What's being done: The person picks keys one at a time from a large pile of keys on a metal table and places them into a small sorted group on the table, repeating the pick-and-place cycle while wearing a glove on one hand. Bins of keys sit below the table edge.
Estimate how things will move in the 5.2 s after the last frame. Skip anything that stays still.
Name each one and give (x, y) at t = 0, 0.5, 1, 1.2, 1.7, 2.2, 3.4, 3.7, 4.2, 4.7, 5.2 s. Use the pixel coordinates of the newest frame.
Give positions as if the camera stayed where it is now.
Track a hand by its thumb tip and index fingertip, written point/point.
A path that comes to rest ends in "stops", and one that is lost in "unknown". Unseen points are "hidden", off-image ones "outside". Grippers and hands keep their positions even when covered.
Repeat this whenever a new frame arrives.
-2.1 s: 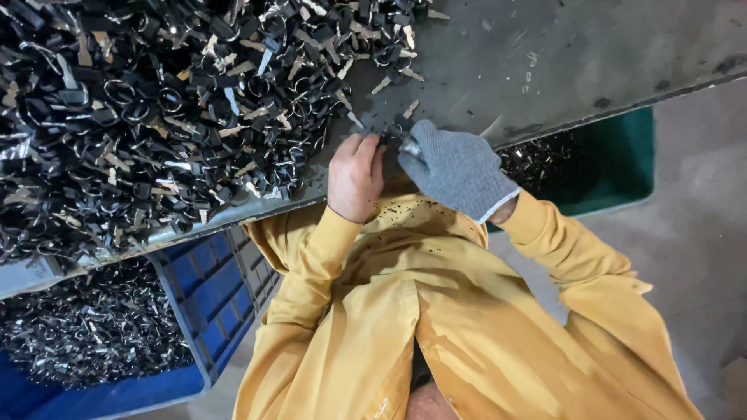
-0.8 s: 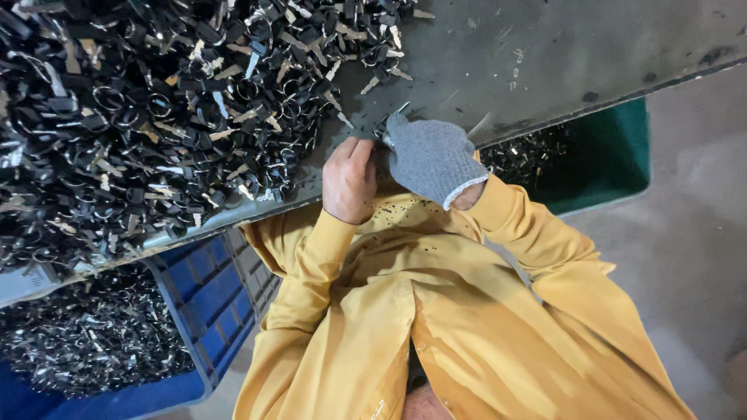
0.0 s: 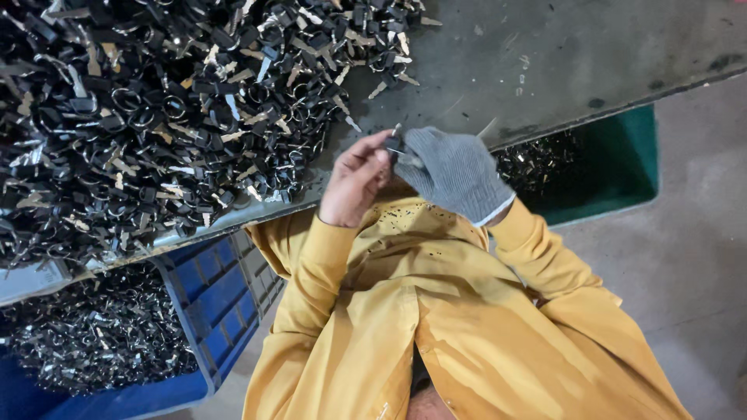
pair of black-headed keys on a ring: (391, 142) (408, 132) (470, 69) (494, 75) stops
pair of black-headed keys on a ring: (365, 102) (365, 102) (393, 114) (390, 129) (386, 128) (386, 135) (382, 137) (381, 128) (386, 132) (393, 137) (390, 139)
small trimming knife with wrapped handle: (409, 157) (427, 140) (454, 96) (411, 145) (397, 144) (403, 149) (401, 153) (402, 156) (406, 152) stops
left hand: (385, 155)/(392, 132) (405, 155)/(403, 120) (384, 134)/(391, 118) (380, 145)/(378, 132) (376, 148)/(374, 138) (377, 157)/(374, 144) (378, 154)/(375, 129) (379, 160)/(382, 137) (386, 159)/(384, 138) (387, 150)/(381, 140) (380, 161)/(380, 150)
right hand: (397, 170)/(409, 144) (413, 153)/(426, 131) (442, 109)/(459, 85) (409, 157)/(423, 141) (408, 149)/(416, 141) (402, 157)/(418, 145) (401, 167)/(411, 146) (408, 167)/(413, 152) (404, 162)/(422, 144) (406, 161)/(422, 149) (407, 158)/(416, 146)

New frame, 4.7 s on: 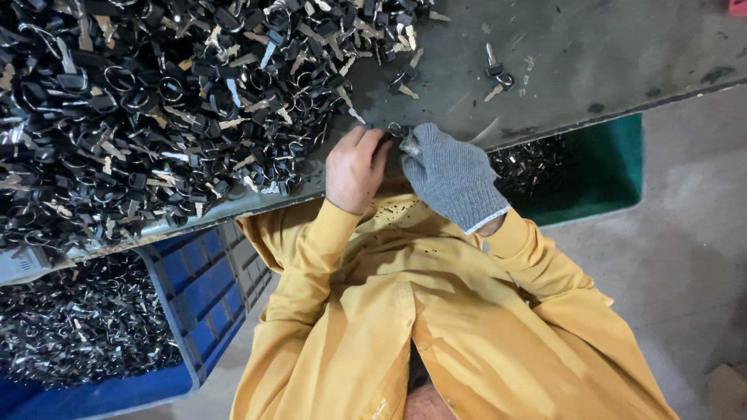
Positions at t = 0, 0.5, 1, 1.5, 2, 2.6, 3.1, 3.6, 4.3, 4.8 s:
pair of black-headed keys on a ring: (393, 132) (390, 134) (387, 130) (397, 128) (398, 125) (394, 122) (394, 121) (422, 109) (490, 102) (490, 102)
pair of black-headed keys on a ring: (402, 81) (402, 81) (402, 81) (402, 81) (402, 81) (402, 81) (402, 81) (397, 83) (394, 119) (393, 122)
small trimming knife with wrapped handle: (410, 146) (404, 145) (402, 142) (401, 153) (405, 152) (399, 158) (398, 149) (431, 127) (411, 137) (399, 141)
left hand: (386, 145)/(381, 134) (378, 156)/(379, 145) (380, 150)/(373, 122) (375, 152)/(385, 126) (376, 152)/(386, 125) (375, 156)/(379, 131) (377, 151)/(381, 131) (407, 93)/(387, 78) (384, 143)/(375, 142) (377, 153)/(379, 145)
right hand: (405, 157)/(422, 145) (407, 154)/(416, 142) (400, 153)/(416, 140) (405, 163)/(410, 142) (404, 163)/(410, 143) (407, 164)/(411, 148) (401, 158)/(408, 142) (417, 141)/(436, 108) (403, 148)/(422, 135) (404, 149)/(412, 138)

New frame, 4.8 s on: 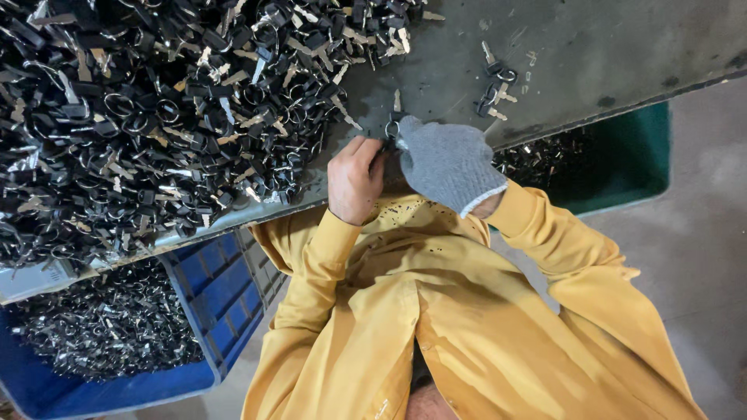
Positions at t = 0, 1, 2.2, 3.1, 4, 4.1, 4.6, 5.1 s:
pair of black-headed keys on a ring: (393, 125) (390, 128) (400, 141) (391, 127) (383, 126) stops
small trimming knife with wrapped handle: (402, 142) (402, 153) (428, 141) (397, 146) (398, 142) (402, 146) (402, 148) (400, 161)
left hand: (380, 156)/(381, 148) (381, 149)/(374, 129) (394, 158)/(400, 142) (377, 156)/(375, 145) (375, 150)/(372, 140) (377, 154)/(373, 142) (379, 160)/(378, 142) (380, 162)/(381, 143)
right hand: (407, 151)/(415, 139) (399, 166)/(412, 146) (404, 157)/(425, 128) (401, 153)/(408, 140) (400, 149)/(415, 139) (400, 154)/(420, 141) (408, 160)/(416, 154) (407, 170)/(413, 154)

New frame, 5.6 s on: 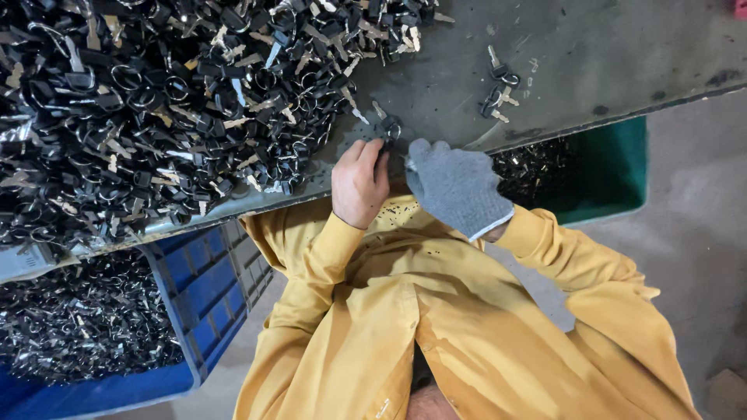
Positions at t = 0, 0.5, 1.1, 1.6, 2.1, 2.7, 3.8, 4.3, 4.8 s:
pair of black-headed keys on a ring: (390, 128) (393, 130) (400, 139) (411, 115) (476, 89) stops
pair of black-headed keys on a ring: (349, 106) (349, 106) (349, 106) (353, 109) (367, 124) (373, 128) (378, 135) (377, 143) (400, 146)
small trimming knife with wrapped handle: (409, 162) (409, 157) (411, 151) (421, 140) (414, 143) (397, 145) (397, 156) (401, 158) (425, 137)
left hand: (384, 156)/(381, 143) (387, 160)/(385, 146) (387, 161)/(387, 145) (371, 128)/(352, 102) (373, 146)/(373, 140) (374, 155)/(376, 144) (381, 149)/(375, 123) (378, 155)/(374, 129) (388, 157)/(388, 138)
right hand: (411, 166)/(427, 158) (414, 167)/(428, 153) (413, 164)/(421, 154) (406, 159)/(421, 128) (409, 155)/(423, 136) (399, 151)/(408, 141) (395, 165)/(408, 146) (391, 168)/(403, 146) (407, 161)/(414, 126)

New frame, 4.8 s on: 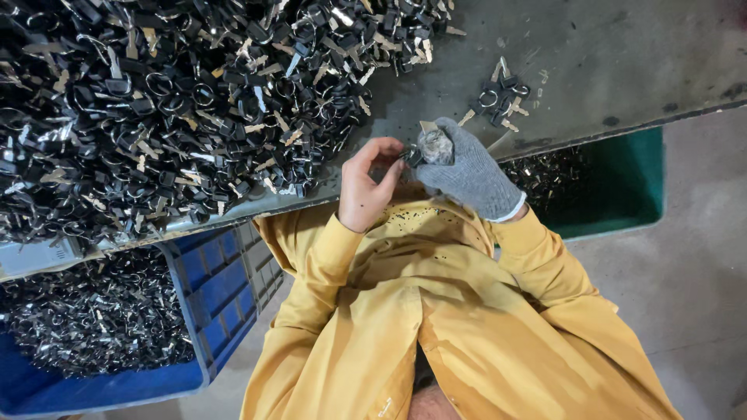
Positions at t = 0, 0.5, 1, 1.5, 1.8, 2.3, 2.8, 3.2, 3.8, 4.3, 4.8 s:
pair of black-headed keys on a ring: (411, 153) (402, 141) (396, 141) (398, 140) (394, 137) (402, 135) (400, 130) (397, 148) (401, 135) (409, 119) (488, 78)
pair of black-headed keys on a ring: hidden hidden hidden hidden hidden hidden hidden hidden hidden (364, 117) (379, 134)
small trimming knife with wrapped handle: (435, 145) (413, 151) (403, 147) (406, 148) (400, 144) (406, 155) (413, 159) (412, 164) (408, 148) (420, 141) (478, 107)
left hand: (400, 164)/(400, 146) (391, 156)/(388, 146) (382, 159)/(385, 147) (382, 160)/(385, 143) (380, 160)/(383, 149) (384, 159)/(386, 145) (385, 156)/(391, 134) (395, 165)/(393, 138) (387, 166)/(392, 150) (377, 156)/(382, 121) (379, 164)/(388, 135)
right hand: (418, 168)/(425, 134) (409, 159)/(423, 150) (402, 153)/(416, 146) (408, 156)/(415, 144) (403, 154)/(413, 142) (412, 160)/(420, 146) (410, 169)/(426, 155) (401, 173)/(416, 158) (413, 159)/(417, 146) (414, 152)/(421, 125) (460, 122)/(483, 94)

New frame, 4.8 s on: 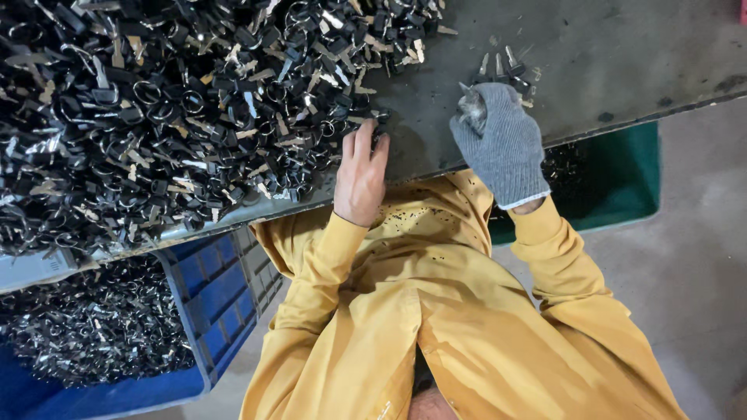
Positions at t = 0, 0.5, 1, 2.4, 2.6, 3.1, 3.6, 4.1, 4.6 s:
pair of black-headed keys on a ring: (373, 135) (369, 132) (371, 140) (409, 135) (405, 137) (406, 135) (406, 154) (414, 158) (400, 139)
small trimming knife with wrapped handle: (472, 106) (460, 116) (451, 131) (414, 156) (416, 156) (409, 147) (422, 168) (438, 147) (420, 155)
left hand: (374, 165)/(383, 136) (367, 160)/(376, 131) (366, 136)/(371, 116) (393, 162)/(396, 148) (392, 155)/(391, 148) (387, 164)/(393, 153) (402, 166)/(406, 137) (407, 173)/(411, 147) (394, 160)/(393, 147)
right hand: (454, 122)/(477, 93) (441, 131)/(460, 98) (429, 145)/(449, 109) (419, 163)/(426, 151) (417, 163)/(432, 153) (416, 159)/(424, 147) (406, 179)/(423, 157) (424, 171)/(427, 143) (419, 163)/(432, 151)

